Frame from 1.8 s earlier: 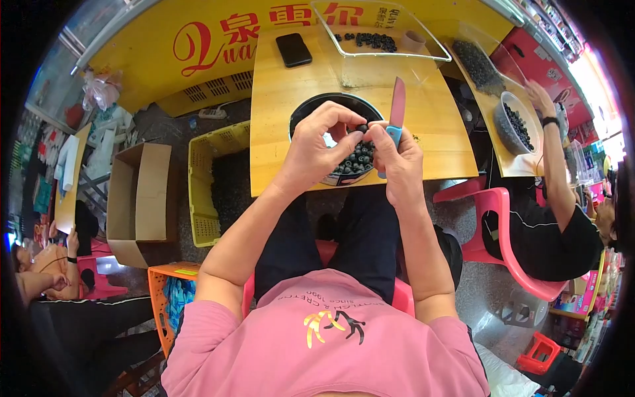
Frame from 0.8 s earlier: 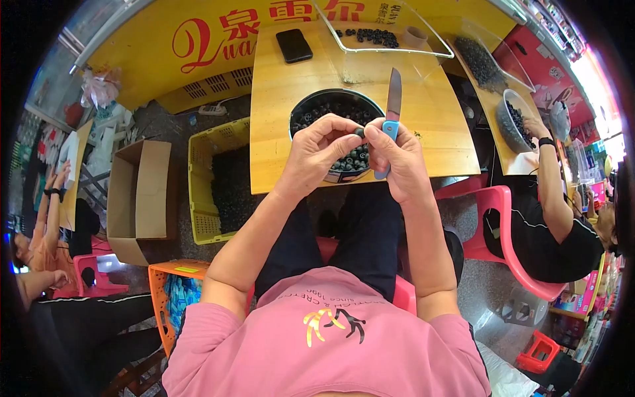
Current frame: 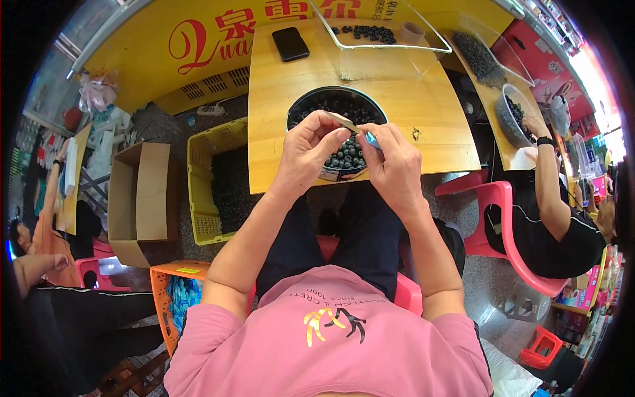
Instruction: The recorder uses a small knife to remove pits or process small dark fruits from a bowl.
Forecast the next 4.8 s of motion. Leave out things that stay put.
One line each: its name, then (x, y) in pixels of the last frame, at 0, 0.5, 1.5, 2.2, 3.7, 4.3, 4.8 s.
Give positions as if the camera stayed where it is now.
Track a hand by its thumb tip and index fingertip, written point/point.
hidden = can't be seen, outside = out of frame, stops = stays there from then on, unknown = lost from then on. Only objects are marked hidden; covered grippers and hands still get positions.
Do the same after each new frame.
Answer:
small knife with blue handle: (361, 133) (360, 128) (394, 126) (394, 144) (381, 120) (376, 124) (358, 144)
left hand: (345, 133)/(346, 127) (338, 140)/(338, 133) (352, 52)/(350, 45) (333, 128)/(336, 120) (352, 143)/(353, 136) (348, 145)/(350, 138) (342, 141)/(343, 130)
right hand: (364, 138)/(366, 129) (363, 133)/(365, 125) (385, 130)/(372, 130) (386, 149)/(376, 148) (362, 129)/(360, 125) (360, 134)/(357, 133) (360, 149)/(362, 139)

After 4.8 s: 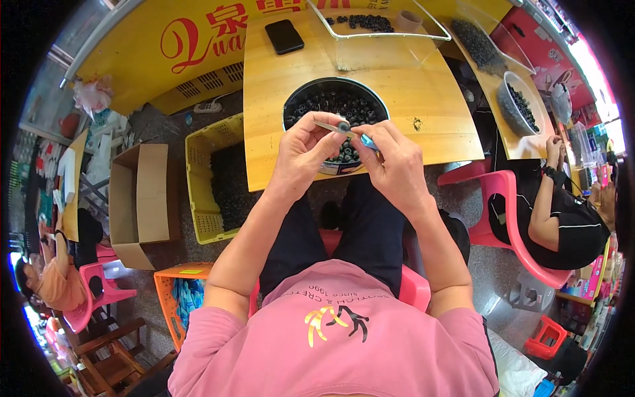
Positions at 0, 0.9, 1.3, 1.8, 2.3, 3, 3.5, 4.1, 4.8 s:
small knife with blue handle: (357, 137) (369, 118) (367, 121) (400, 124) (401, 132) (394, 112) (381, 111) (368, 121) (356, 133)
small dark round fruit: (343, 127) (344, 141) (346, 136) (365, 27) hidden hidden hidden hidden hidden
small dark round fruit: hidden hidden hidden hidden hidden (361, 114) (352, 121) (341, 122) (345, 131)
left hand: (340, 134)/(341, 123) (339, 144)/(340, 134) (345, 142)/(346, 133) (363, 39)/(359, 31) (322, 111)/(323, 105) (364, 122)/(364, 106) (350, 128)/(351, 117) (338, 128)/(338, 121) (341, 134)/(341, 127)
right hand: (360, 142)/(362, 131) (370, 126)/(370, 117) (353, 132)/(346, 129) (390, 127)/(377, 127) (394, 137)/(381, 137) (376, 118)/(370, 114) (360, 121)/(358, 122) (361, 126)/(362, 124) (360, 135)/(362, 125)

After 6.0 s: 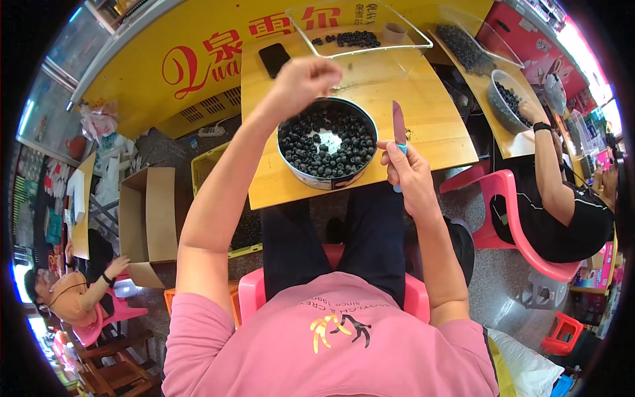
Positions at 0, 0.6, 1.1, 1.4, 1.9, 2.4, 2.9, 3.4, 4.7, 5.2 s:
small knife with blue handle: (401, 143) (390, 133) (372, 124) (374, 122) (370, 122) (365, 124) (344, 144) (351, 135) (339, 143) (341, 143)
small dark round fruit: hidden (344, 127) (343, 133) (343, 138) (338, 135) (337, 141) (327, 134) (330, 145) (326, 140) (327, 140)
left hand: (336, 81)/(337, 74) (344, 134)/(342, 124) (345, 148)/(345, 136) (345, 148)/(345, 134) (341, 142)/(338, 131) (338, 151)/(336, 138) (326, 141)/(326, 132) (328, 150)/(329, 141) (325, 146)/(326, 136) (326, 146)/(327, 136)
right hand: (392, 145)/(379, 145) (378, 137)/(367, 138) (353, 133)/(349, 132) (351, 134)/(346, 128) (349, 133)/(346, 127) (349, 136)/(344, 133) (345, 149)/(346, 138) (353, 141)/(354, 133) (343, 149)/(345, 136) (345, 148)/(346, 136)

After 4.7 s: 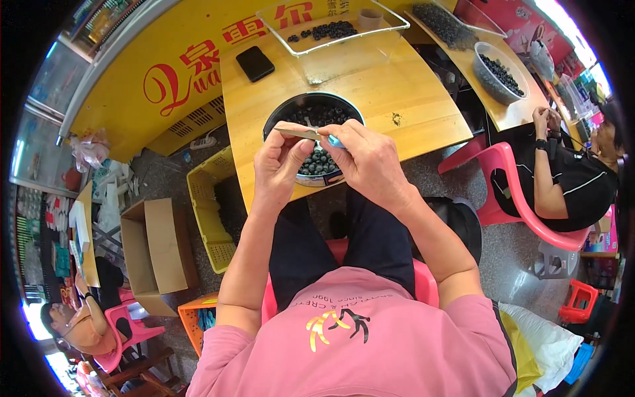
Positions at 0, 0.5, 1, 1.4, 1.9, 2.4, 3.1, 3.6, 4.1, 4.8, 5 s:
small knife with blue handle: (324, 138) (326, 138) (338, 129) (372, 126) (380, 136) (372, 118) (367, 116) (361, 116) (340, 136) (334, 133) (344, 120)
small dark round fruit: (311, 137) (312, 137) (317, 143) (305, 44) hidden hidden hidden hidden hidden hidden hidden
small dark round fruit: hidden hidden hidden hidden hidden (333, 116) (333, 131) (333, 136) (326, 135) (322, 142) (319, 138)
left hand: (310, 143)/(310, 133) (311, 143)/(311, 133) (317, 154)/(317, 142) (306, 57)/(302, 49) (312, 144)/(315, 138) (329, 122)/(328, 110) (332, 139)/(327, 129) (331, 143)/(328, 134) (324, 142)/(325, 134) (320, 147)/(319, 138) (318, 149)/(316, 141)
right hand: (330, 144)/(329, 131) (331, 143)/(330, 130) (324, 135)/(324, 147) (360, 130)/(351, 143) (371, 139)/(362, 150) (356, 124)/(347, 129) (343, 127)/(341, 127) (341, 129)/(340, 129) (341, 142)/(340, 132) (339, 136)/(339, 125) (331, 134)/(332, 132)

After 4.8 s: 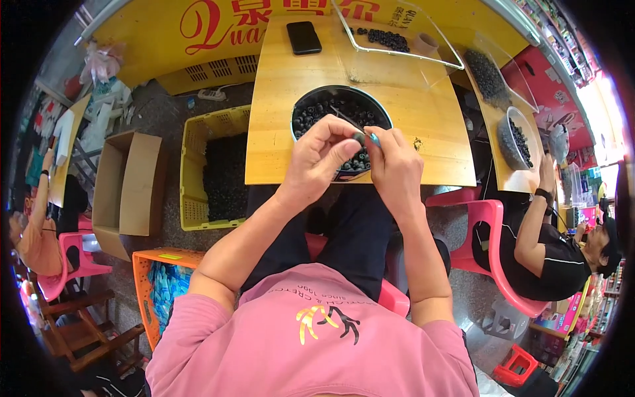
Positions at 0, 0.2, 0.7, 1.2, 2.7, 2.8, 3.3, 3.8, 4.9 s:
small knife with blue handle: (366, 134) (383, 126) (406, 131) (408, 149) (383, 128) (380, 127) (366, 141) (363, 145) (403, 145)
small dark round fruit: (358, 138) (354, 133) (379, 84) hidden hidden hidden hidden hidden hidden
left hand: (354, 142)/(356, 133) (350, 142)/(351, 135) (376, 88)/(374, 81) (336, 136)/(341, 133) (355, 148)/(358, 141) (354, 147)/(355, 140) (346, 140)/(349, 136) (348, 143)/(351, 135) (384, 39)/(378, 31)
right hand: (370, 139)/(373, 128) (367, 134)/(365, 133) (393, 134)/(381, 133) (396, 153)/(386, 151) (366, 135)/(362, 129) (365, 134)/(360, 131) (366, 147)/(370, 135) (365, 154)/(369, 139) (391, 147)/(380, 145)

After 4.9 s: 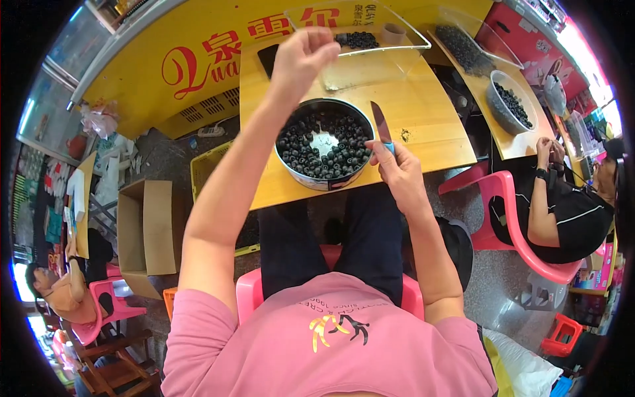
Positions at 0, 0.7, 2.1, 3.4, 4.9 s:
small knife with blue handle: (386, 141) (385, 145) (360, 134) (356, 139) (380, 145)
small dark round fruit: hidden (340, 135) (336, 145) (333, 150) hidden
left hand: (338, 46)/(332, 39) (339, 142)/(340, 134) (333, 152)/(336, 141) (330, 158)/(333, 145) (339, 146)/(340, 134)
right hand: (374, 146)/(365, 146) (377, 149)/(368, 149) (348, 143)/(343, 147) (342, 149)/(339, 153) (370, 149)/(360, 152)

